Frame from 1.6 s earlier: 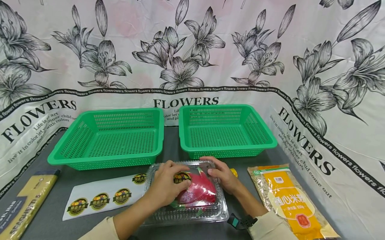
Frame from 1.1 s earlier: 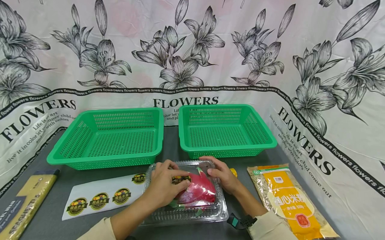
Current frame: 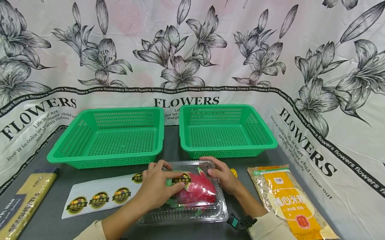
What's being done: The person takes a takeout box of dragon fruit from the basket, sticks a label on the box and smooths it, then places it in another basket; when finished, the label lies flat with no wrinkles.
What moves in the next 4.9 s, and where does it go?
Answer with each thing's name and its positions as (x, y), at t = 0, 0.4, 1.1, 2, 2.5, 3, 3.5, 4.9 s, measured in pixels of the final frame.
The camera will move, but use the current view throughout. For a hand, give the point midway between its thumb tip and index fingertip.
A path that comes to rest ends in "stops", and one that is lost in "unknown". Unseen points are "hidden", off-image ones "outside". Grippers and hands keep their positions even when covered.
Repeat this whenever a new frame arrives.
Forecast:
left hand: (187, 179) (181, 180) (179, 181) (192, 180) (187, 176) (180, 174) (174, 167) (136, 152)

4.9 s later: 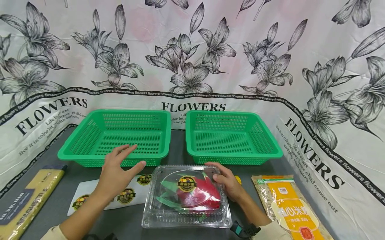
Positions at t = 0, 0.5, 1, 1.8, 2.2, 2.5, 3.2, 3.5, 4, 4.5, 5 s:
left hand: (145, 154) (130, 149) (113, 143) (90, 139) (84, 139) (84, 140) stops

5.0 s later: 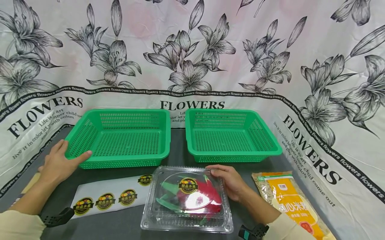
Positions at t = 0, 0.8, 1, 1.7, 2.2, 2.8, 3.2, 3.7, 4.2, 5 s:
clear plastic takeout box with dragon fruit: (188, 198) (188, 195) (188, 193) (184, 186) (177, 174) (162, 153) (152, 143) (146, 132) (137, 129) (123, 124)
right hand: (210, 169) (211, 166) (211, 164) (207, 153) (201, 141) (187, 123) (178, 115) (174, 108) (166, 106) (152, 105)

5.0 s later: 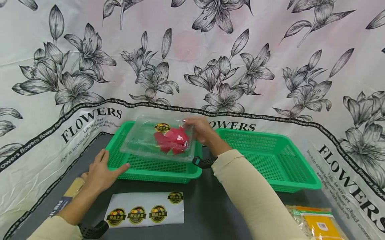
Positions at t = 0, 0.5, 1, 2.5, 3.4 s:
clear plastic takeout box with dragon fruit: (160, 138) (154, 144) (151, 149) (146, 153) (147, 153)
right hand: (187, 121) (181, 127) (175, 132) (169, 137) (177, 132)

